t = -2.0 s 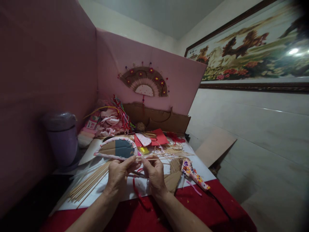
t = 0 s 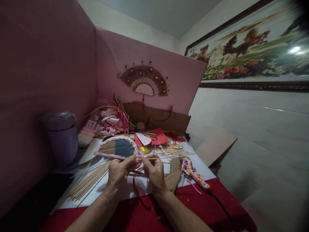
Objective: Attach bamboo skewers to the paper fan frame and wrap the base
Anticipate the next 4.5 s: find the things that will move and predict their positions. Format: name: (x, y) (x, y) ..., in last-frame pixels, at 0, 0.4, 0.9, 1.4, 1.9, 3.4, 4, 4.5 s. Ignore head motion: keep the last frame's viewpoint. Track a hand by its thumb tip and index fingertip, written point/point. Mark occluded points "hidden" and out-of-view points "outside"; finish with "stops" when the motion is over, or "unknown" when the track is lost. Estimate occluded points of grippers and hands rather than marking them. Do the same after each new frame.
semicircular cardboard fan frame with pink trim: (117, 148) (117, 148) (117, 148) (117, 148) (118, 147) (112, 140) (109, 130) (130, 137)
bamboo skewer: (160, 158) (160, 158) (160, 158) (160, 158) (160, 155) (154, 160) (152, 151) (164, 167)
left hand: (137, 155)/(135, 157) (137, 155)/(135, 157) (137, 155)/(135, 157) (137, 156)/(134, 158) (136, 153)/(135, 155) (124, 145)/(125, 146) (123, 135)/(123, 135) (138, 141)/(138, 141)
right hand: (143, 157)/(146, 159) (143, 157)/(146, 159) (143, 157)/(146, 159) (144, 157)/(146, 159) (147, 155)/(145, 160) (146, 159)/(142, 158) (130, 177)/(129, 172) (192, 172)/(189, 159)

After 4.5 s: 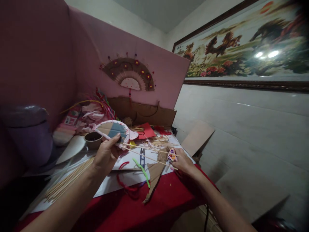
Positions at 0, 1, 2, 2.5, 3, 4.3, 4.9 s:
semicircular cardboard fan frame with pink trim: (113, 132) (122, 141) (132, 147) (130, 147) stops
floral hot glue gun: (173, 157) (189, 147) (166, 159) (144, 171) stops
bamboo skewer: (147, 158) (155, 180) (130, 211) (130, 211) (130, 211) stops
left hand: (121, 135)/(122, 136) (131, 146)/(129, 150) (131, 149)/(132, 159) (131, 149)/(133, 159) (132, 150)/(133, 159) (131, 150)/(132, 159) (129, 149)/(131, 158)
right hand: (175, 161)/(173, 150) (183, 151)/(183, 154) unknown

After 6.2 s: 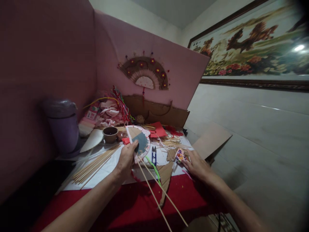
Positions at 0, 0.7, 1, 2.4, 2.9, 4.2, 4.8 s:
semicircular cardboard fan frame with pink trim: (138, 140) (123, 127) (119, 125) (133, 135) (132, 134) stops
bamboo skewer: (154, 195) (137, 180) (137, 182) (162, 184) (162, 182) (160, 172) (160, 173)
bamboo skewer: hidden hidden hidden (170, 162) (169, 162) (167, 156) (166, 156)
left hand: (140, 140)/(141, 146) (122, 127)/(124, 130) (118, 125)/(120, 128) (137, 137)/(139, 139) (138, 137)/(138, 141) (137, 140)/(135, 143) (137, 142)/(134, 145)

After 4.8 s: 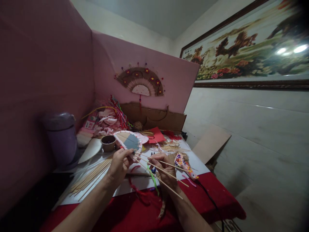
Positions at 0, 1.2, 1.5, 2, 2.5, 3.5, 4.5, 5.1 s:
semicircular cardboard fan frame with pink trim: (128, 141) (128, 141) (128, 141) (128, 141) (128, 141) (131, 145) stops
bamboo skewer: (159, 180) (158, 180) (158, 181) (157, 181) (158, 181) (165, 181) (165, 188) (164, 188)
bamboo skewer: (164, 162) (164, 162) (163, 162) (163, 162) (163, 162) (168, 162) (172, 169) (171, 171)
left hand: (135, 149)/(132, 153) (137, 151)/(133, 152) (137, 150)/(134, 150) (136, 151)/(134, 149) (135, 151)/(132, 151) (135, 151)/(136, 151) (140, 153)/(138, 157) (140, 153)/(138, 155)
right hand: (153, 161)/(153, 160) (153, 161)/(153, 160) (153, 161)/(153, 161) (153, 161)/(153, 161) (153, 161)/(153, 162) (148, 160)/(149, 154) (151, 163)/(147, 162) (151, 164)/(146, 163)

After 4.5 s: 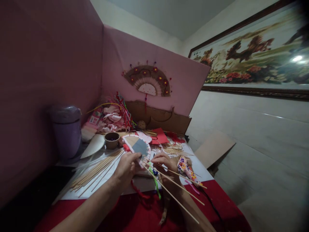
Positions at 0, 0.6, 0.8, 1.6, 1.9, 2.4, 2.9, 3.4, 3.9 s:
bamboo skewer: (169, 193) (169, 193) (169, 193) (164, 185) (165, 187) stops
bamboo skewer: (178, 174) (177, 176) (176, 175) (172, 171) (172, 173) stops

